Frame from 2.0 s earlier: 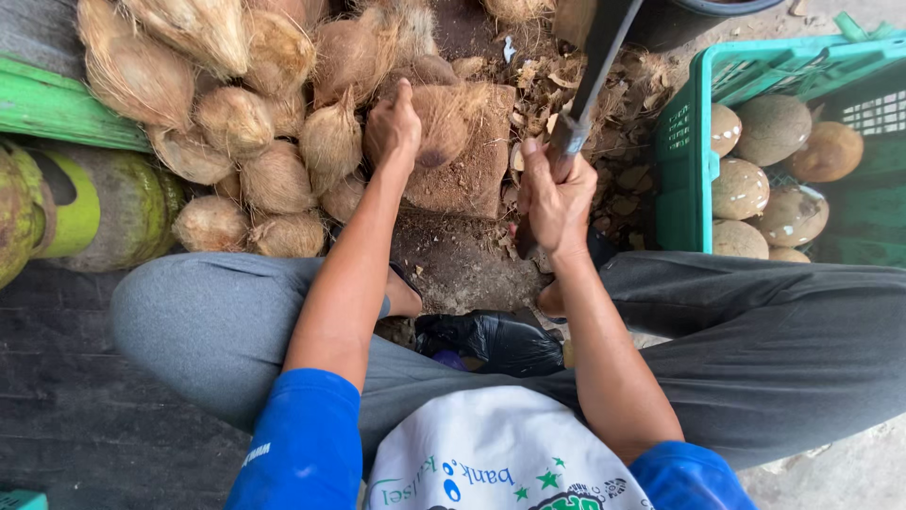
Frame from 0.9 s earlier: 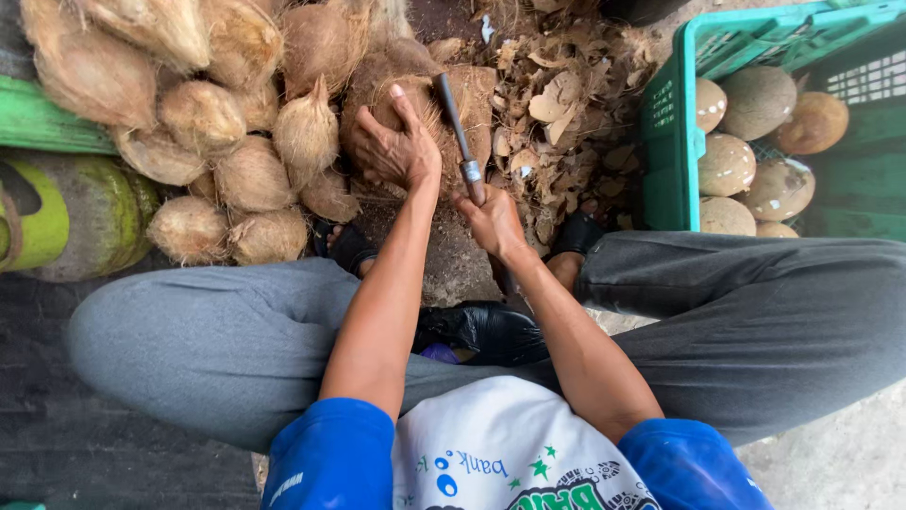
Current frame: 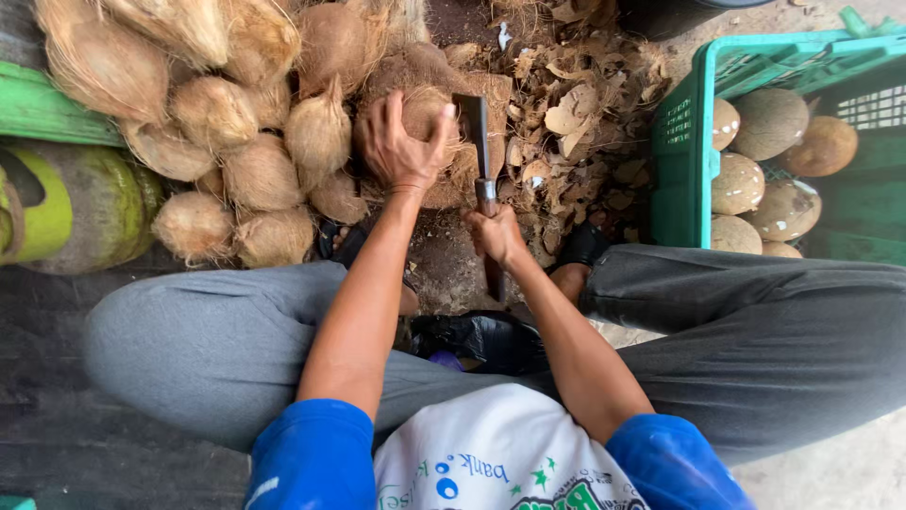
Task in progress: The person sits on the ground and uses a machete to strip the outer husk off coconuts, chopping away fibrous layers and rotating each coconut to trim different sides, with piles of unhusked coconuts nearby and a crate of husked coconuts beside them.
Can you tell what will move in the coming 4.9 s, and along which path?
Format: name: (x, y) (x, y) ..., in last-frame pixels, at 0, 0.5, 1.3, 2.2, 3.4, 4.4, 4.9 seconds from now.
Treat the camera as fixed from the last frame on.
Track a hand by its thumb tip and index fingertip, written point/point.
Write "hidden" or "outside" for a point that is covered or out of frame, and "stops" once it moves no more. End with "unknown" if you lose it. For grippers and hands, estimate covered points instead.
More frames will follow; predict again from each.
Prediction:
wooden-handled machete: (486, 184) (563, 132) (480, 183) (543, 138) (520, 152) stops
clump of coconut husk: hidden hidden hidden hidden (440, 210) (433, 222) (668, 157)
left hand: (443, 103)/(400, 85) (405, 88)/(399, 124) (395, 81)/(365, 106) (429, 80)/(400, 95) (418, 119)/(396, 98) (451, 120)/(378, 87) (417, 113)/(382, 89)
right hand: (464, 211)/(469, 217) (509, 164)/(512, 193) (470, 208)/(476, 218) (501, 165)/(508, 198) (440, 177)/(441, 184) (420, 207)/(443, 189) (669, 145)/(665, 172)

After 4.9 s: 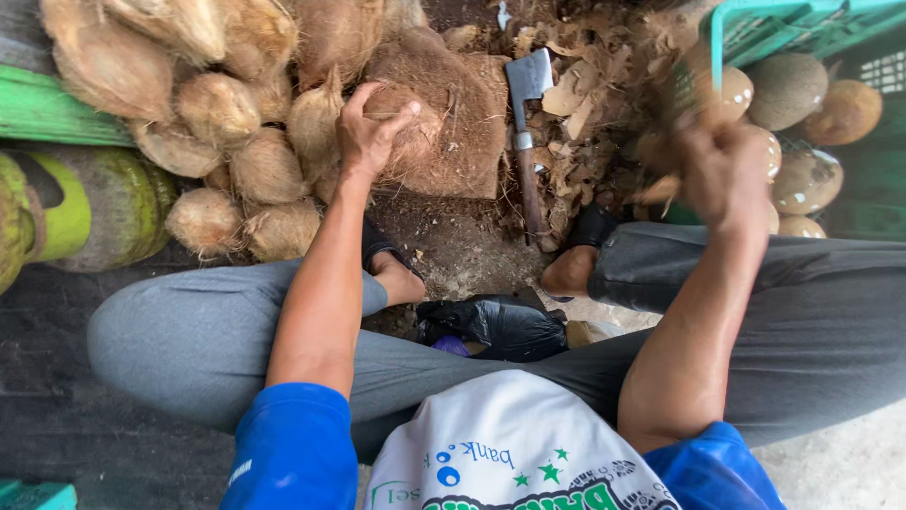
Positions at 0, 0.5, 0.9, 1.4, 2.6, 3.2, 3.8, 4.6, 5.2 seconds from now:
brown fibrous coconut: (399, 127) (411, 122) (427, 127) (429, 123) (432, 124) (429, 123) (437, 128) (432, 125) (424, 124)
wooden-handled machete: (521, 136) (521, 136) (527, 141) (547, 88) (499, 150) (489, 157) (553, 129) (511, 157) (503, 143)
left hand: (418, 103)/(383, 80) (434, 111)/(397, 76) (405, 82)/(409, 78) (403, 73)/(410, 99) (406, 68)/(419, 99) (406, 72)/(420, 102) (417, 74)/(424, 101) (419, 76)/(418, 96) (409, 74)/(412, 102)
right hand: (677, 122)/(675, 150) outside (512, 181)/(538, 151) (541, 128)/(538, 122) (488, 182)/(501, 202) (488, 180)/(496, 195) (524, 156)/(529, 182) (491, 175)/(500, 194) (490, 170)/(506, 185)

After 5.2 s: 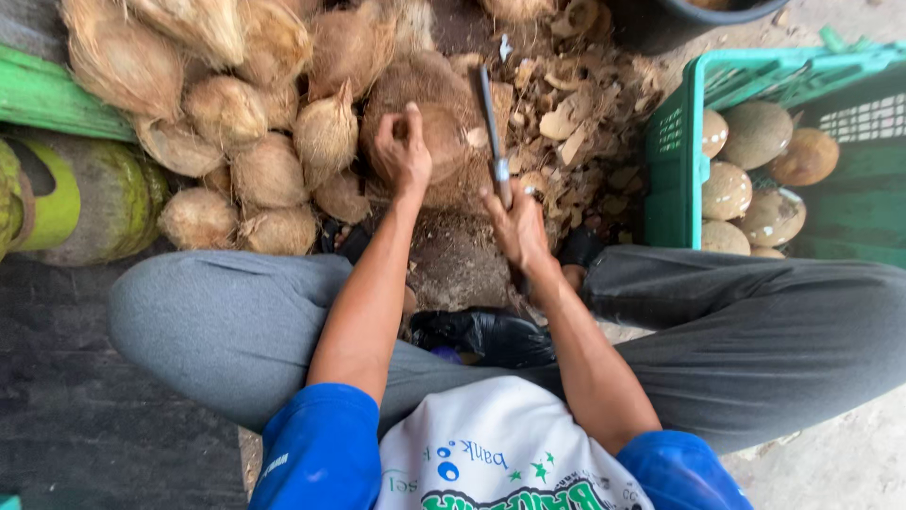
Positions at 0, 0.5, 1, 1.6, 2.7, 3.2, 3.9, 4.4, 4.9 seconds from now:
brown fibrous coconut: (423, 143) (419, 146) (403, 136) (360, 122) (430, 140) (431, 141) (431, 141) (431, 144) (424, 145)
wooden-handled machete: (500, 166) (504, 169) (483, 184) (486, 199) (495, 177) (498, 171) (512, 167) (495, 182) (511, 163)
left hand: (413, 95)/(413, 122) (390, 97)/(402, 119) (429, 125)/(363, 118) (359, 90)/(301, 120) (430, 90)/(428, 117) (427, 94)/(427, 120) (432, 96)/(429, 125) (437, 100)/(428, 132) (407, 95)/(411, 112)
right hand: (484, 191)/(498, 206) (486, 193)/(491, 212) (474, 204)/(485, 220) (487, 225)/(493, 228) (482, 187)/(492, 207) (479, 191)/(486, 205) (492, 185)/(499, 208) (473, 194)/(485, 219) (493, 184)/(505, 210)

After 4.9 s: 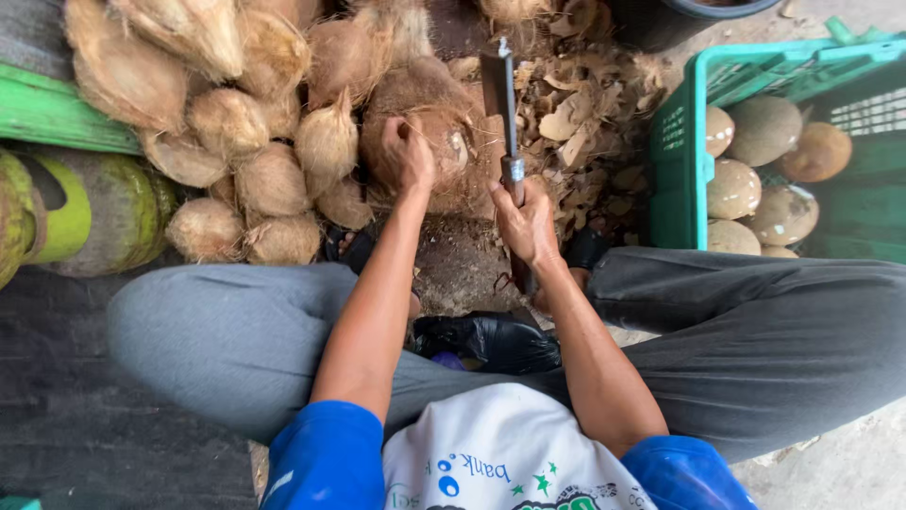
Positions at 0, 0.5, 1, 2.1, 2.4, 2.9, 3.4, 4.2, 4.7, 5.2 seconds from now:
wooden-handled machete: (512, 163) (542, 151) (507, 176) (492, 184) (496, 178) (530, 160) (498, 168) (497, 171) (503, 172) (491, 179)
left hand: (406, 98)/(411, 114) (414, 101)/(421, 121) (409, 102)/(420, 121) (413, 109)/(426, 123) (416, 108)/(424, 121) (436, 106)/(418, 107) (410, 92)/(421, 117) (414, 99)/(418, 115) stops
right hand: (494, 184)/(507, 210) (501, 177)/(507, 208) (476, 191)/(484, 217) (479, 201)/(488, 220) (488, 197)/(489, 211) (503, 180)/(512, 185) (485, 189)/(496, 211) (474, 190)/(488, 211) (488, 180)/(484, 192) (478, 186)/(494, 215)

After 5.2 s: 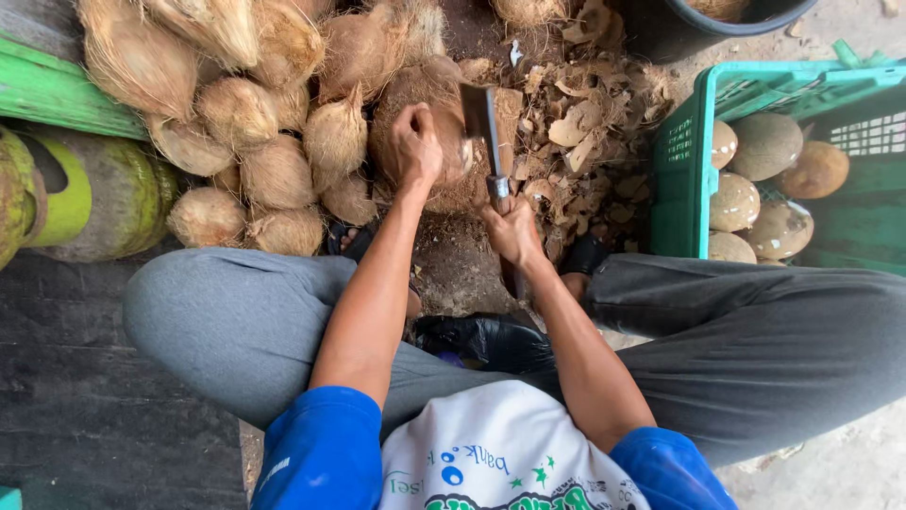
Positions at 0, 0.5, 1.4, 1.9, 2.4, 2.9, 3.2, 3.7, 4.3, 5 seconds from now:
wooden-handled machete: (497, 180) (505, 166) (507, 178) (532, 162) (542, 169) (490, 177) (494, 183) (529, 161) (497, 184) (520, 176)
left hand: (423, 98)/(429, 111) (426, 102)/(430, 114) (425, 99)/(432, 120) (428, 101)/(424, 112) (427, 101)/(434, 116) (426, 98)/(430, 113) (429, 101)/(434, 114) (454, 105)/(428, 99) (431, 94)/(429, 119) (431, 104)/(430, 125)
right hand: (484, 187)/(499, 216) (477, 188)/(491, 217) (486, 197)/(490, 210) (501, 178)/(511, 201) (498, 182)/(506, 215) (477, 201)/(478, 217) (479, 198)/(487, 217) (502, 183)/(507, 203) (486, 199)/(489, 217) (492, 188)/(502, 215)

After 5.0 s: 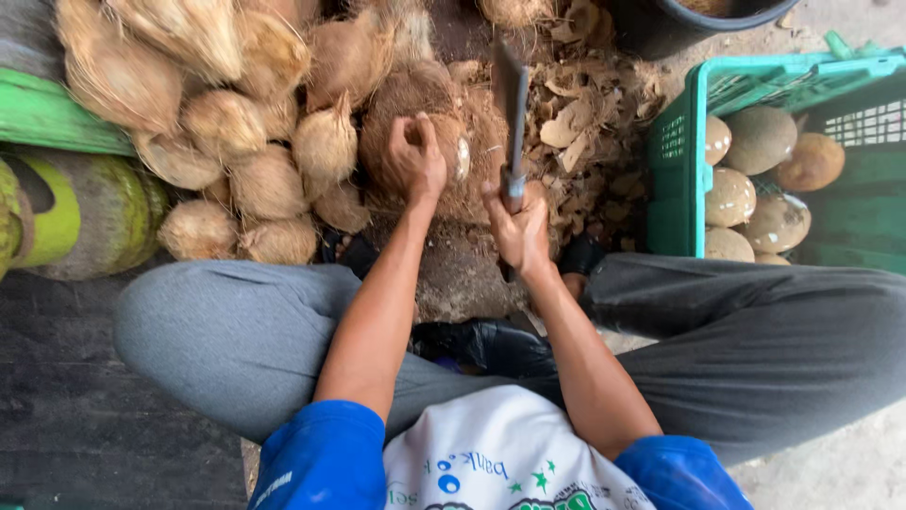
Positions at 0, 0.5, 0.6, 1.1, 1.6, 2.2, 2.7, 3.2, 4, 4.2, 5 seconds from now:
wooden-handled machete: (514, 177) (487, 186) (502, 181) (527, 164) (503, 186) (511, 168) (496, 191) (530, 168) (522, 180) (512, 167) (509, 163)
left hand: (422, 107)/(422, 128) (422, 106)/(422, 124) (420, 104)/(421, 121) (415, 105)/(415, 121) (422, 107)/(418, 125) (420, 114)/(420, 128) (423, 112)/(422, 126) (409, 103)/(405, 116) (410, 100)/(409, 124) (410, 94)/(411, 118) (413, 102)/(415, 127)
right hand: (486, 189)/(497, 216) (476, 205)/(490, 225) (480, 200)/(494, 221) (487, 190)/(499, 219) (475, 208)/(480, 223) (490, 196)/(503, 216) (473, 200)/(481, 215) (503, 182)/(511, 191) (485, 191)/(490, 214) stops

